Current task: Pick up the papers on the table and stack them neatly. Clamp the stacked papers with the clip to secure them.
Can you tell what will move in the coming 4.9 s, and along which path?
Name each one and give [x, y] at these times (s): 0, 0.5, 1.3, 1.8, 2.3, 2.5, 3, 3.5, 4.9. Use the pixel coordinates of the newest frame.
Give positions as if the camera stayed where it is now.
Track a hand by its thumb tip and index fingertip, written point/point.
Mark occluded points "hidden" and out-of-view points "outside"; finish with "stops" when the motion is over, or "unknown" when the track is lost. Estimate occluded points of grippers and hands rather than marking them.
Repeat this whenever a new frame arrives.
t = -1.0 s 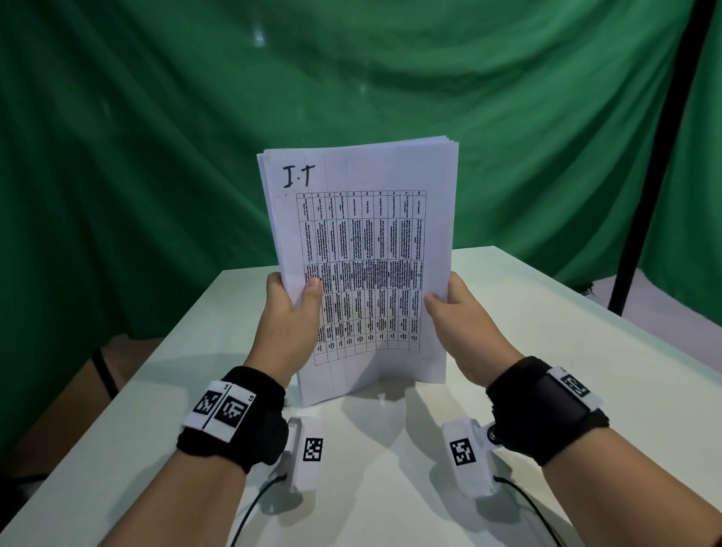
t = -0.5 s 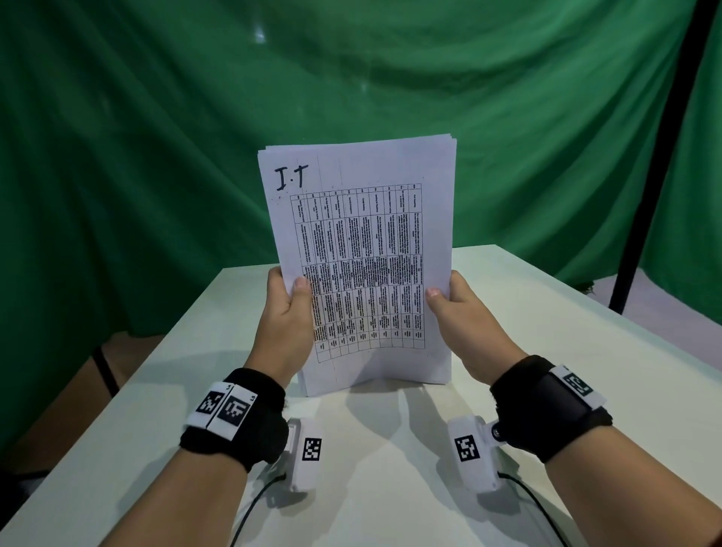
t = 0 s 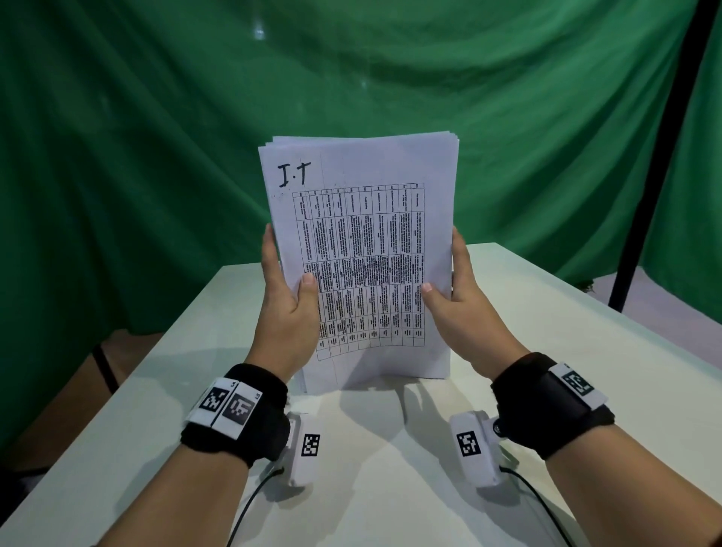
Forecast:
stack of printed papers marked I.T: [364, 266] [365, 266] [344, 234] [272, 239] [292, 260] [309, 265] [372, 285] [377, 284] [388, 329]
black binder clip: hidden hidden hidden [380, 320] [402, 321] [434, 275] [418, 50] [390, 97] [366, 214]
left hand: [308, 274]/[272, 224] [312, 281]/[279, 238] [285, 245]/[295, 250] [217, 243]/[228, 248] [232, 252]/[244, 254] [250, 252]/[262, 254] [308, 261]/[320, 262] [311, 262]/[326, 259] [321, 312]/[332, 318]
right hand: [421, 281]/[448, 221] [420, 280]/[447, 224] [432, 260]/[423, 252] [382, 300]/[381, 297] [387, 312]/[387, 316] [436, 266]/[445, 270] [418, 15]/outside [387, 69]/[395, 25] [456, 317]/[450, 323]

